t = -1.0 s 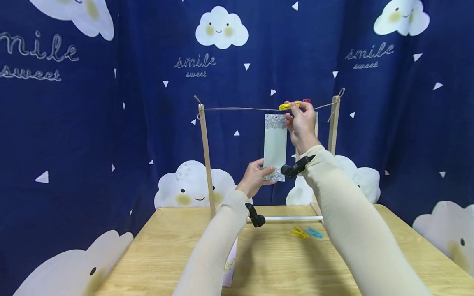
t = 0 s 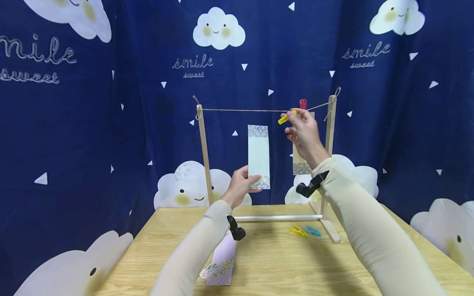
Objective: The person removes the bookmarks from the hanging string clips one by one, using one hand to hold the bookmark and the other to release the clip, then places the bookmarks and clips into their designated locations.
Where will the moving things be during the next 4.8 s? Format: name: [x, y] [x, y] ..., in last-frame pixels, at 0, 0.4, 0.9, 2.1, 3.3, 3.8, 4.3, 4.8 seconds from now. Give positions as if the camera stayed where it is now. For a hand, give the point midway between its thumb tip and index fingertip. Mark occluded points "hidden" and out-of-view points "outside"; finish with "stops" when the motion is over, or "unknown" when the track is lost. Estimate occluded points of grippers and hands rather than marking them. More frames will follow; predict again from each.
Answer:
pale green bookmark with blue patterned ends: [258, 157] [257, 165] [249, 171] [240, 195] [225, 234] [223, 252] [223, 258] [222, 259]
yellow clothespin: [286, 118] [287, 135] [289, 146] [298, 180] [305, 222] [301, 233] [300, 236] [301, 239]
left hand: [263, 171] [258, 176] [250, 182] [240, 207] [224, 238] [224, 253] [225, 261] [226, 263]
right hand: [292, 111] [290, 128] [291, 139] [296, 171] [303, 212] [299, 225] [297, 227] [295, 231]

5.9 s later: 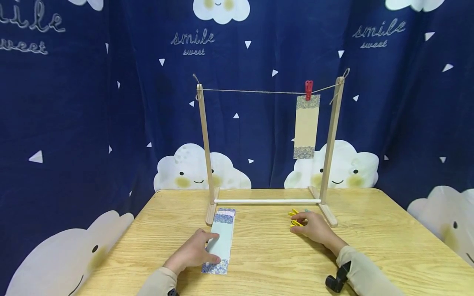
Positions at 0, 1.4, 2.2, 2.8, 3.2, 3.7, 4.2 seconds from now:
left hand: [222, 248] [226, 224] [246, 204] [264, 168] [279, 154] [290, 146] [300, 141]
right hand: [292, 224] [298, 209] [318, 170] [326, 121] [325, 93] [320, 76] [310, 76]

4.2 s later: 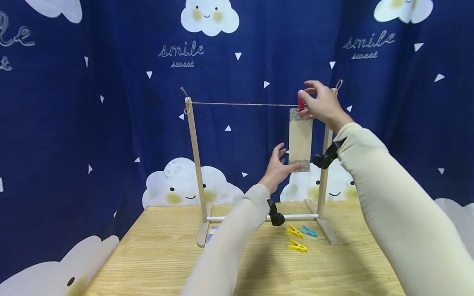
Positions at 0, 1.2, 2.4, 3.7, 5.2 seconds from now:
cream bookmark with patterned ends: [300, 140] [300, 143] [294, 146] [275, 151] [252, 172]
red clothespin: [301, 103] [305, 104] [319, 99] [313, 113] [307, 148]
left hand: [294, 153] [300, 155] [295, 160] [274, 163] [252, 185]
right hand: [303, 87] [309, 98] [330, 95] [320, 107] [310, 140]

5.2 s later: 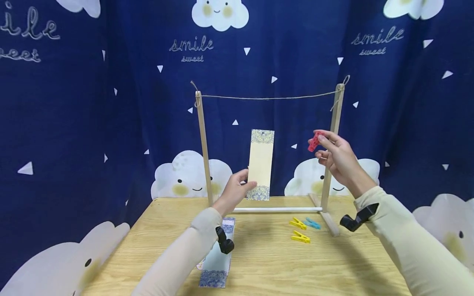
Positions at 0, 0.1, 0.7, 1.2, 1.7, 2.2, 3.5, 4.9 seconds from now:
cream bookmark with patterned ends: [260, 165] [260, 167] [256, 172] [248, 187] [241, 198] [233, 213] [217, 259] [218, 263]
red clothespin: [314, 142] [313, 144] [308, 156] [311, 169] [317, 177] [319, 196] [318, 235] [319, 232]
left hand: [259, 178] [259, 179] [255, 185] [246, 198] [241, 209] [232, 221] [214, 258] [215, 264]
right hand: [317, 134] [316, 137] [310, 150] [314, 163] [319, 171] [321, 188] [314, 226] [314, 233]

